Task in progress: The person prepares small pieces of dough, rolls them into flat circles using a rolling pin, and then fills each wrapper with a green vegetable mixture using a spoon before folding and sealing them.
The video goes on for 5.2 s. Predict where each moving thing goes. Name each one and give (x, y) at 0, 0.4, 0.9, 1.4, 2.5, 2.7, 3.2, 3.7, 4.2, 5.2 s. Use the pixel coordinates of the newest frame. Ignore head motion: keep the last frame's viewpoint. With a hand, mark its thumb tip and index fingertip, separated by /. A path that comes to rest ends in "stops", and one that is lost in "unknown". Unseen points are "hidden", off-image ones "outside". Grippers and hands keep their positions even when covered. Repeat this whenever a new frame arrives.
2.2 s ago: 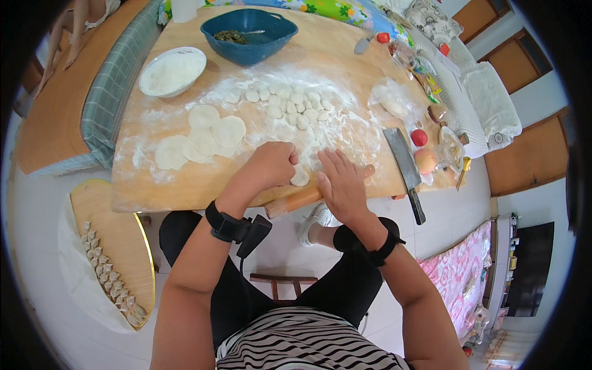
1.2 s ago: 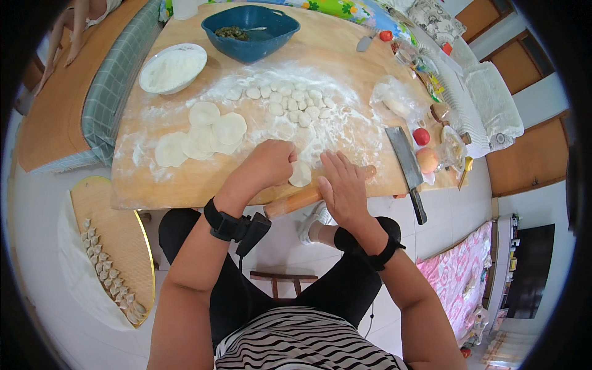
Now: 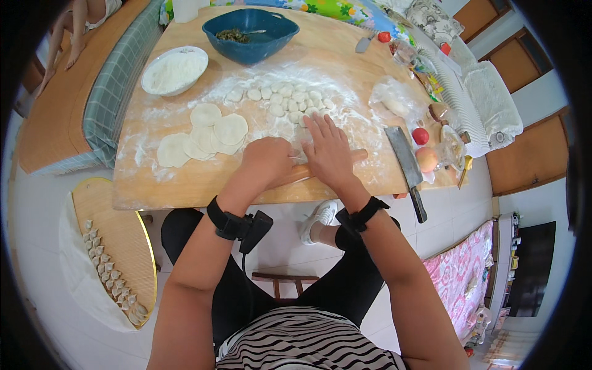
wooden rolling pin: (314, 169) (314, 176) (313, 179) (313, 181) (312, 170) (311, 192) (308, 185) (309, 189) (345, 173) (346, 183)
round dough piece / dumpling wrapper: (298, 158) (299, 162) (297, 164) (297, 164) (295, 157) (286, 171) (282, 169) (279, 168) (240, 139) (240, 139)
left hand: (290, 166)/(282, 164) (289, 166)/(282, 167) (287, 167)/(281, 167) (287, 167)/(283, 164) (287, 162)/(279, 161) (281, 158)/(274, 158) (275, 156)/(269, 156) (265, 155)/(260, 154) (276, 138)/(276, 118) (312, 167)/(299, 127)
right hand: (305, 145)/(311, 122) (308, 156)/(313, 133) (308, 160)/(314, 135) (308, 161)/(313, 137) (304, 151)/(311, 128) (310, 186)/(315, 160) (306, 175)/(312, 148) (311, 178)/(313, 158) (355, 168)/(353, 163) (352, 171)/(353, 168)

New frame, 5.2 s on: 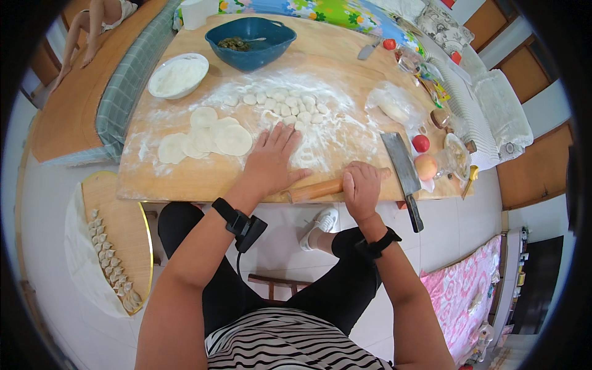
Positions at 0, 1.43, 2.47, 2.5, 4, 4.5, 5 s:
wooden rolling pin: (339, 186) (314, 172) (311, 170) (310, 171) stops
left hand: (305, 169)/(294, 130) (285, 167)/(283, 168) (284, 167)/(278, 166) (283, 167)/(277, 165) (280, 162)/(275, 160) stops
right hand: (345, 174)/(347, 172) (307, 143)/(311, 123) (303, 145)/(306, 125) (303, 145)/(306, 124) (297, 148)/(304, 126) (297, 146)/(301, 124) (297, 152)/(302, 129)

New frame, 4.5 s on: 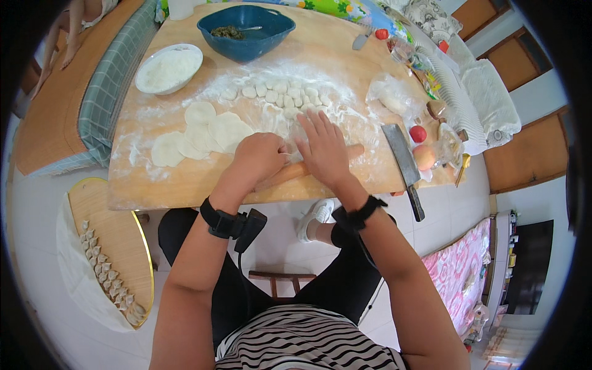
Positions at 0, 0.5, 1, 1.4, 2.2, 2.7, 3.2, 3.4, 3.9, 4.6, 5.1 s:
wooden rolling pin: (311, 166) (311, 168) (313, 166) (311, 167) (314, 192) (311, 189) (345, 174) (342, 175) (345, 179) (343, 181) (324, 170)
round dough piece / dumpling wrapper: (291, 154) (292, 156) (292, 153) (294, 154) (284, 165) (287, 166) (264, 153) (254, 148) stops
round dough piece / dumpling wrapper: (299, 118) (299, 118) (299, 118) (299, 118) (299, 118) (299, 118) (299, 118) (299, 120) (297, 138) (294, 163) (310, 158)
left hand: (283, 157)/(277, 156) (285, 160)/(276, 159) (288, 158)/(279, 160) (290, 159)/(281, 157) (282, 149)/(275, 150) (276, 154)/(269, 154) (264, 137)/(270, 116) (292, 132)/(298, 120) (311, 162)/(308, 131) (289, 159)/(285, 149) (302, 165)/(298, 161)
right hand: (301, 142)/(304, 118) (301, 147)/(306, 124) (301, 149)/(309, 126) (301, 148)/(308, 125) (313, 191)/(318, 165) (308, 184)/(315, 157) (354, 161)/(352, 153) (352, 163)/(350, 156) (352, 164)/(352, 164) (347, 166)/(345, 163) (320, 143)/(322, 119)

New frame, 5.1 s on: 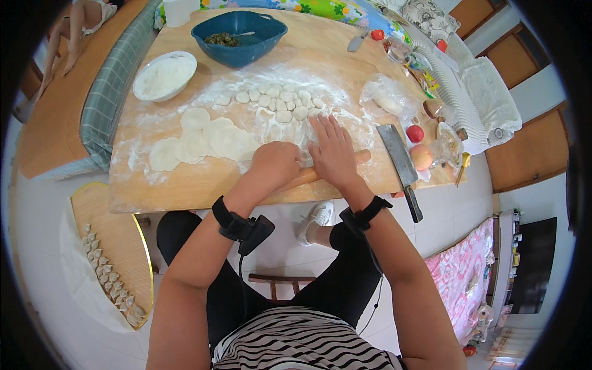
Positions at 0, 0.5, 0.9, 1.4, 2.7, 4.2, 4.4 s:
wooden rolling pin: (319, 172) (318, 171) (318, 173) (316, 174) (315, 191) (312, 189) (311, 178)
round dough piece / dumpling wrapper: (304, 160) (302, 161) (303, 161) (302, 162) (292, 173) (289, 169) (296, 163)
left hand: (296, 167)/(292, 163) (288, 170)/(287, 169) (293, 168)/(287, 166) (290, 168)/(287, 168) (288, 164)/(282, 163) (285, 161)/(279, 159) (287, 167)/(280, 164)
right hand: (315, 146)/(316, 121) (312, 145)/(314, 123) (312, 146)/(315, 126) (309, 151)/(313, 129) (315, 174)/(317, 153) (312, 179)/(317, 156) (306, 159)/(310, 138)

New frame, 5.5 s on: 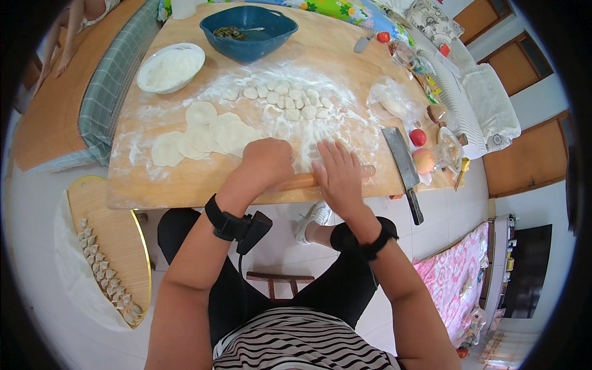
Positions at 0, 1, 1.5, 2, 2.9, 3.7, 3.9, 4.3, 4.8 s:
wooden rolling pin: (319, 179) (323, 201) (372, 124) (379, 119) stops
round dough piece / dumpling wrapper: (299, 166) (294, 152) (287, 114) (223, 105) (205, 97) (134, 148) (118, 182) (85, 224) (89, 223)
teal plastic basin of filling: (249, 32) (249, 32) (249, 32) (249, 32) (248, 32) (294, 165) (242, 182) (119, 171) (131, 160)
metal spoon: (252, 30) (252, 30) (252, 30) (252, 30) (252, 30) (282, 156) (233, 172) (118, 161) (129, 153)
left hand: (284, 165)/(279, 164) (295, 142)/(294, 144) (268, 109)/(283, 104) (210, 100)/(221, 93) (189, 93)/(202, 85) (119, 149)/(126, 136) (104, 188)/(106, 174) (77, 231)/(77, 218) (76, 229)/(79, 215)
right hand: (315, 168)/(322, 146) (334, 210)/(333, 188) (378, 142)/(382, 124) (295, 99)/(295, 86) (266, 43)/(264, 50) (359, 200)/(350, 201) (314, 204)/(305, 204) (167, 177)/(171, 186) (181, 153)/(176, 126)

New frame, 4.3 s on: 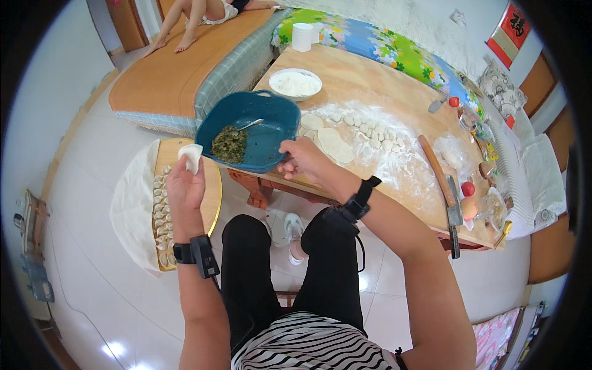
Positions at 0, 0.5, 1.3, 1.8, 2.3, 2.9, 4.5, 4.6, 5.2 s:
round dough piece / dumpling wrapper: (191, 157) (192, 160) (211, 144) (221, 135) (217, 136) (216, 136) (217, 133) (216, 133) (224, 126)
teal plastic basin of filling: (248, 130) (246, 136) (264, 127) (269, 129) stops
metal spoon: (249, 125) (246, 131) (260, 123) (270, 129) (267, 151) (264, 149) (272, 130) (270, 134) (275, 117)
scoop of green vegetable filling: hidden hidden hidden hidden hidden hidden (257, 132) (254, 139) (259, 116)
left hand: (181, 158)/(185, 150) (179, 158)/(186, 150) (201, 138)/(206, 131) (208, 131)/(214, 126) (208, 132)/(213, 126) (208, 132)/(212, 127) (208, 130)/(213, 123) (207, 129)/(213, 122) (206, 121)/(222, 115)
right hand: (282, 149)/(281, 158) (288, 146)/(289, 127) (314, 141)/(313, 126) (279, 129)/(278, 124) (278, 148)/(284, 147) (281, 142)/(283, 148) (288, 125)/(287, 133) (287, 126)/(287, 134) (294, 112)/(291, 121)

